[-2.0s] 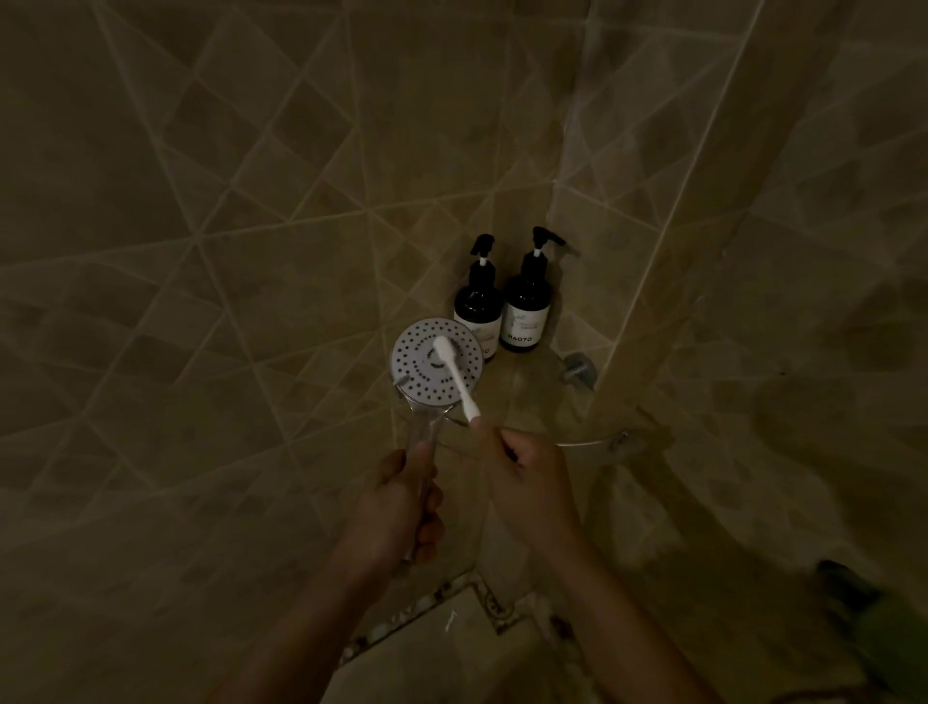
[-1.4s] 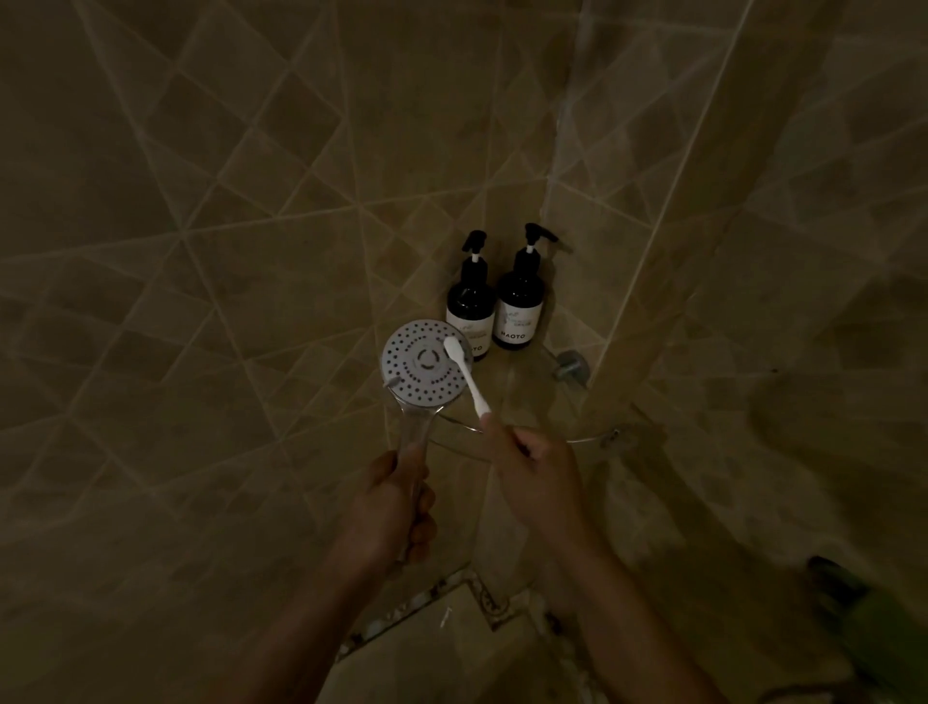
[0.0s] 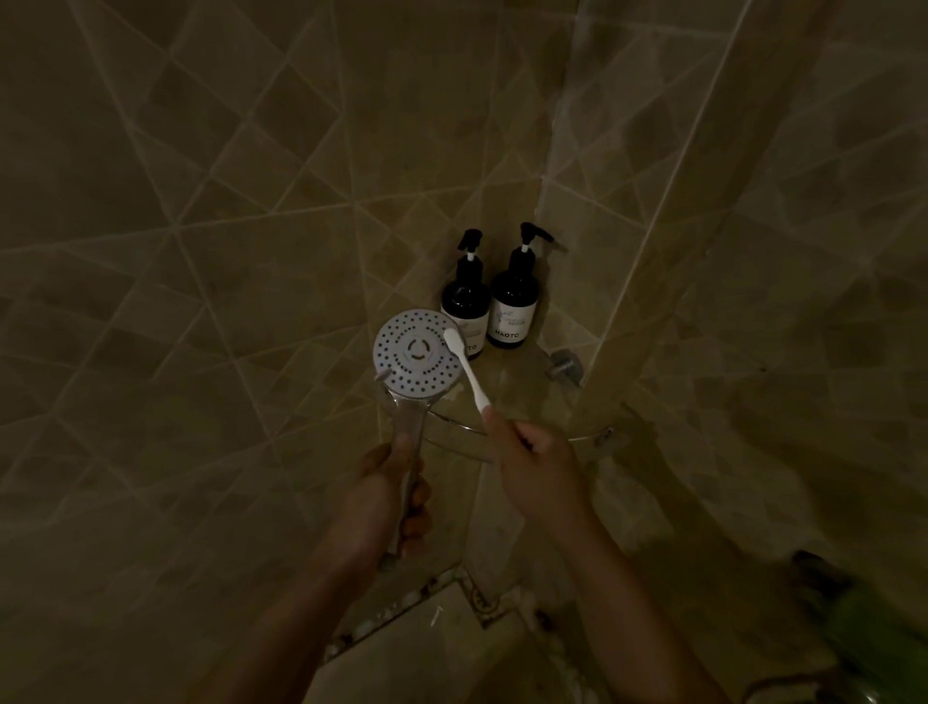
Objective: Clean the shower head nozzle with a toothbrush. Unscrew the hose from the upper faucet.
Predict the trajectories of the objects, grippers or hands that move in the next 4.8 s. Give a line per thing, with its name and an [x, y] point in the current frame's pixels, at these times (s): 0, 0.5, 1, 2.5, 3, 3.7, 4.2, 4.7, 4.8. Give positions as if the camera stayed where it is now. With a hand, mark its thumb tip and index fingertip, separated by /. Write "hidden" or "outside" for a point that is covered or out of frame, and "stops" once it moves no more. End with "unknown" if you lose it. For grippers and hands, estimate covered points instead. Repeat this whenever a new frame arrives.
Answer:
chrome handheld shower head: [412, 401] [394, 398] [402, 398] [421, 442] [433, 461] [466, 612] outside hidden hidden
white toothbrush: [474, 380] [502, 407] [533, 378] [531, 414] stops
left hand: [409, 428]/[422, 470] [392, 427]/[406, 465] [403, 425]/[415, 465] [424, 476]/[440, 511] [435, 493]/[449, 533] [436, 640]/outside outside unknown
right hand: [484, 409]/[505, 468] [509, 430]/[508, 480] [542, 379]/[560, 408] [528, 410]/[540, 410] [547, 387]/[546, 388] [451, 636]/[439, 661] outside unknown

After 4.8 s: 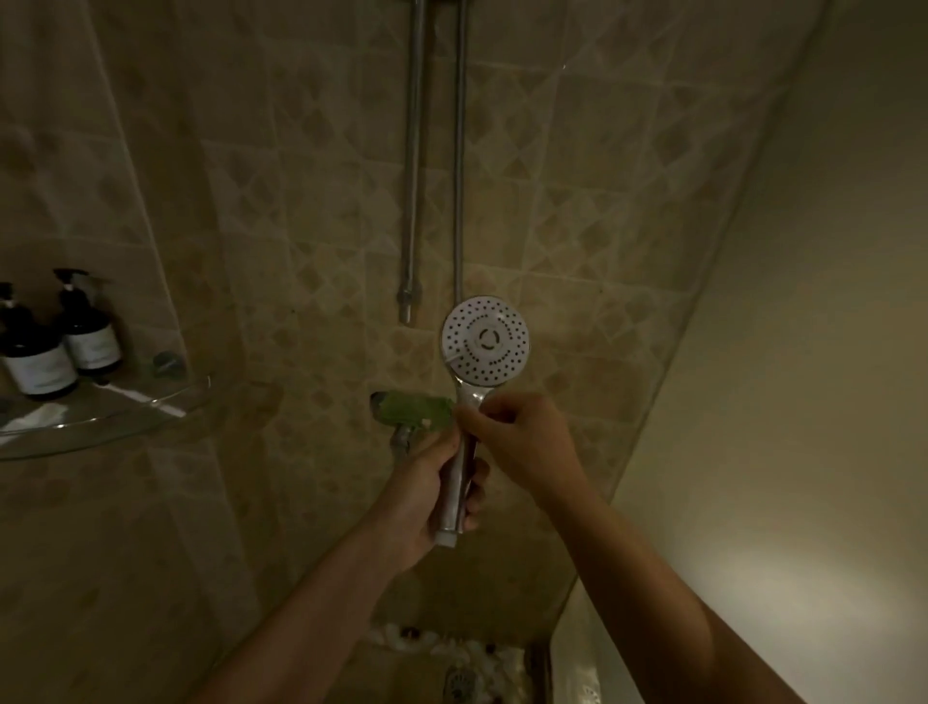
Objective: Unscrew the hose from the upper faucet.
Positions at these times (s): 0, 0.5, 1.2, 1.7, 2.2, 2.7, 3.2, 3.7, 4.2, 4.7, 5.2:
chrome handheld shower head: [473, 392] [380, 300] [410, 168] [405, 57] [394, 28] [389, 25] [397, 17] [406, 58] [425, 131] [385, 172] [315, 409]
metal shower hose: [460, 240] [460, 240] [460, 240] [460, 240] [451, 122] [460, 122] [457, 125] [475, 147] [486, 192] [450, 303] [391, 598]
left hand: [463, 424]/[488, 451] [368, 332]/[376, 343] [416, 200]/[426, 211] [417, 89]/[423, 106] [407, 63]/[415, 76] [402, 61]/[409, 81] [410, 52]/[418, 68] [421, 85]/[424, 101] [434, 152]/[444, 166] [398, 207]/[400, 211] [343, 434]/[327, 434]
right hand: [459, 407]/[474, 434] [361, 304]/[363, 332] [402, 170]/[403, 212] [446, 72]/[436, 112] [455, 13]/[467, 17] outside outside [491, 15]/[492, 25] [501, 85]/[481, 108] [458, 173]/[442, 196] [430, 445]/[421, 467]

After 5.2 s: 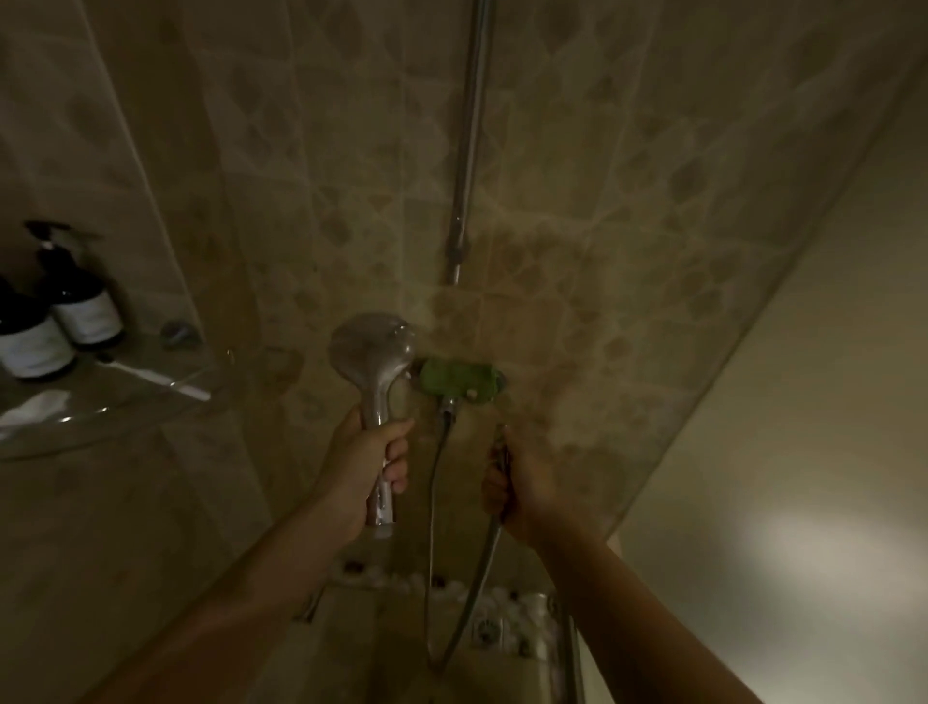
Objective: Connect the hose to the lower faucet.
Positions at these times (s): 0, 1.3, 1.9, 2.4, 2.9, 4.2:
chrome handheld shower head: [376, 396] [369, 477] [373, 487] [368, 498] [373, 497] [388, 510]
metal shower hose: [471, 602] [435, 595] [465, 574] [445, 582] [450, 603] [465, 620]
left hand: [410, 426]/[393, 426] [390, 486]/[383, 492] [385, 487]/[395, 494] [373, 501]/[382, 509] [378, 489]/[387, 507] [396, 516]/[396, 527]
right hand: [503, 430]/[498, 458] [446, 454]/[456, 444] [440, 447]/[446, 427] [436, 444]/[445, 433] [437, 443]/[442, 439] [424, 489]/[418, 503]

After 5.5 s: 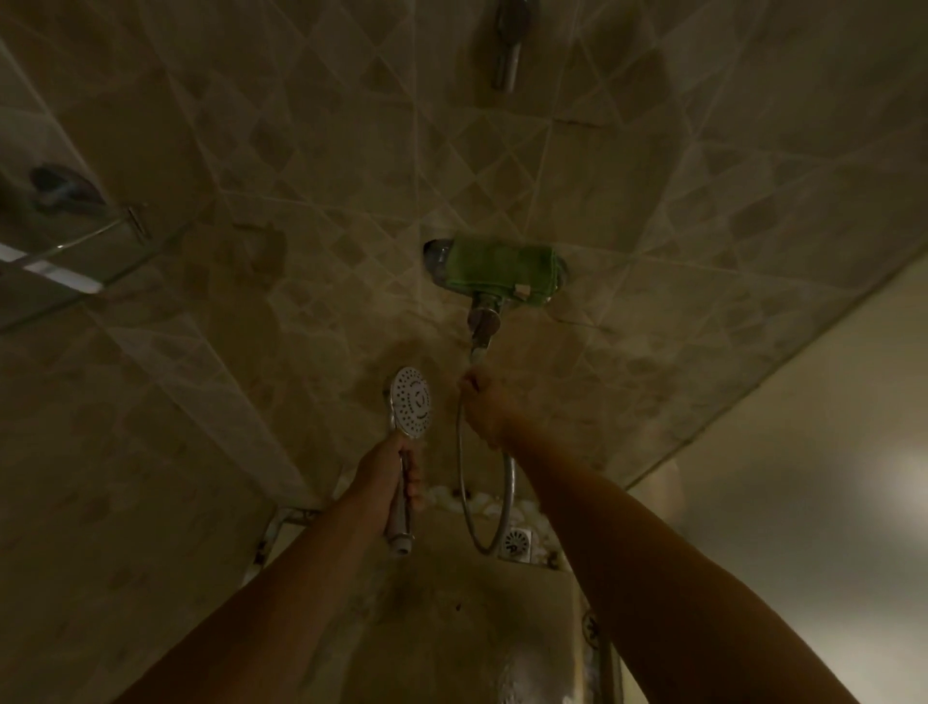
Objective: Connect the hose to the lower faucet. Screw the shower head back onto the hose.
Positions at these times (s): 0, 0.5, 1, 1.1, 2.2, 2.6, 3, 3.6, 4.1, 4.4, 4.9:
chrome handheld shower head: [405, 438] [409, 419] [384, 416] [378, 417] [322, 215] [318, 145] [170, 99] hidden [124, 98] outside hidden
metal shower hose: [496, 541] [515, 524] [476, 576] [472, 617] outside outside outside outside outside outside hidden
left hand: [417, 446]/[416, 463] [419, 427]/[419, 442] [385, 410]/[396, 452] [385, 401]/[396, 444] [413, 270]/[421, 225] [406, 226]/[420, 171] [431, 214]/[318, 152] unknown
right hand: [466, 377]/[457, 388] [468, 366]/[465, 371] [444, 414]/[439, 434] [440, 421]/[432, 450] [426, 581]/[405, 561] [398, 568]/[371, 579] [370, 547]/[353, 615] outside [408, 618]/[380, 649] [414, 673]/outside unknown

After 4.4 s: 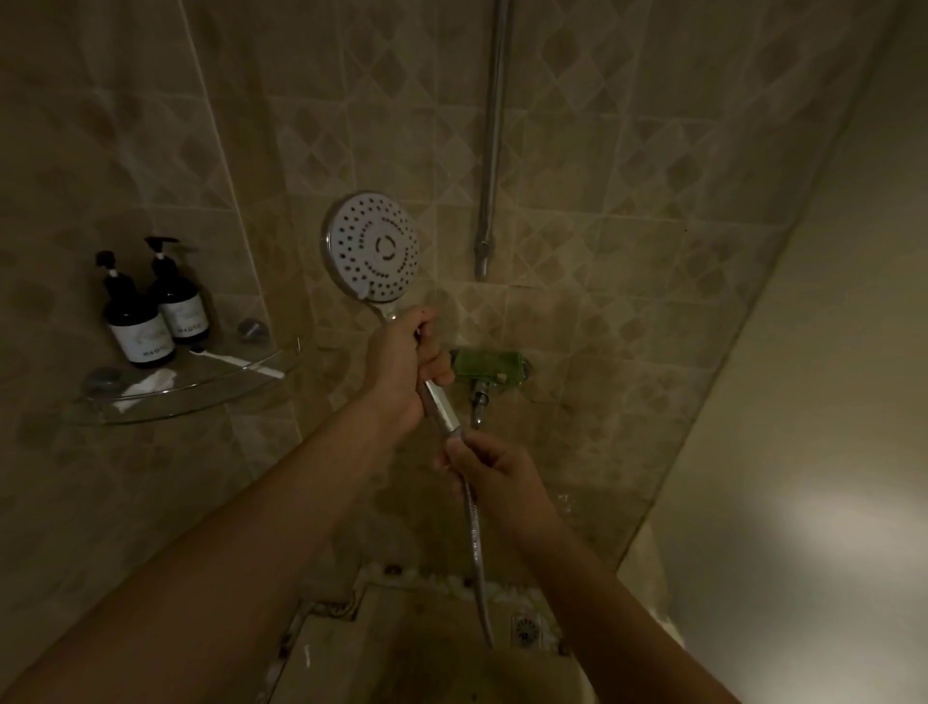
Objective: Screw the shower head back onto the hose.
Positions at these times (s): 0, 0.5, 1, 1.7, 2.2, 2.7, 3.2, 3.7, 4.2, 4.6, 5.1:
chrome handheld shower head: [389, 305] [402, 295] [413, 296] [532, 218] [546, 202] [523, 179] [477, 132] [459, 123] [539, 168] [530, 161] [525, 182]
metal shower hose: [480, 588] [448, 588] [453, 576] [451, 533] [450, 527] [444, 528] [432, 519] [446, 517] [439, 511] [453, 512] [437, 515]
left hand: [436, 313]/[424, 336] [437, 289]/[428, 328] [453, 296]/[442, 330] [482, 350]/[504, 395] [487, 345]/[491, 370] [478, 339]/[475, 367] [459, 321]/[469, 346] [461, 322]/[462, 352] [472, 338]/[505, 348] [481, 345]/[502, 346] [474, 349]/[483, 359]
right hand: [455, 441]/[446, 473] [438, 441]/[406, 451] [438, 397]/[411, 417] [504, 314]/[487, 340] [469, 308]/[463, 320] [450, 322]/[450, 315] [415, 259]/[433, 235] [434, 250]/[436, 246] [463, 264]/[483, 260] [466, 273]/[481, 251] [454, 283]/[474, 256]

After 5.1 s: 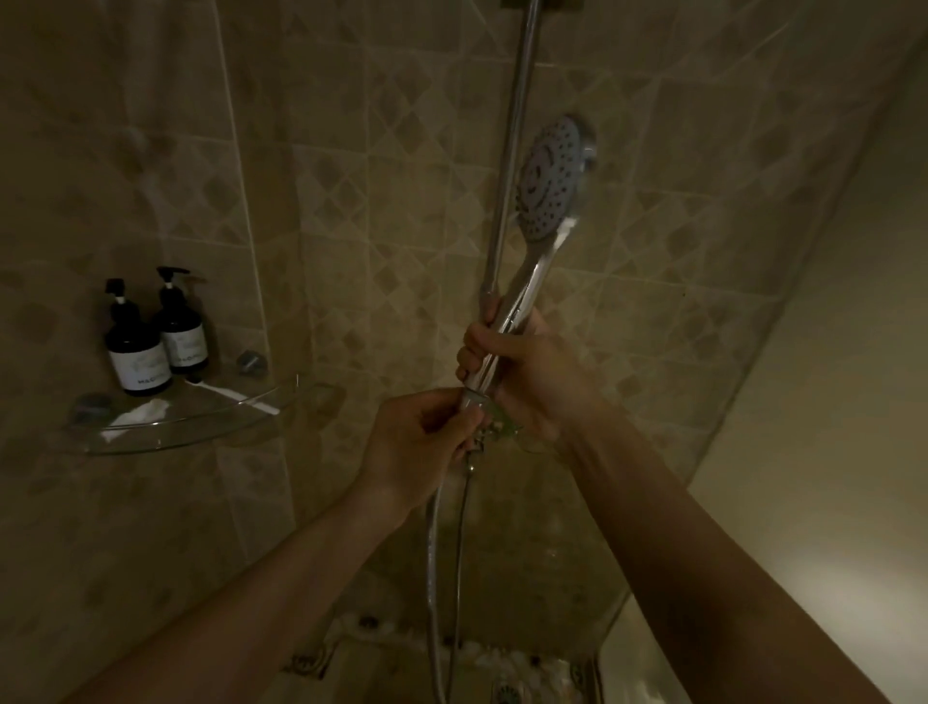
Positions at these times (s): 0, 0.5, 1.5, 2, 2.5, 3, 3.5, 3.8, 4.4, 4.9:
chrome handheld shower head: [539, 250] [556, 252] [571, 247] [568, 244] [557, 255] [557, 256] [548, 242] [523, 232] [521, 237] [523, 242]
metal shower hose: [432, 581] [444, 593] [452, 573] [471, 577] [464, 581] [456, 588] [477, 584] [472, 575] [460, 572] [467, 570]
left hand: [480, 406]/[489, 417] [496, 416]/[515, 422] [496, 427]/[491, 409] [516, 423]/[506, 421] [518, 428]/[523, 437] [511, 413]/[511, 421] [526, 421]/[525, 419] [511, 405]/[516, 397] [503, 409]/[489, 412] [490, 410]/[504, 409]
right hand: [464, 340]/[485, 315] [493, 330]/[519, 332] [498, 287]/[522, 322] [495, 287]/[521, 324] [486, 302]/[518, 344] [490, 297]/[501, 296] [493, 289]/[506, 294] [476, 282]/[487, 288] [470, 282]/[480, 285] [475, 285]/[488, 292]

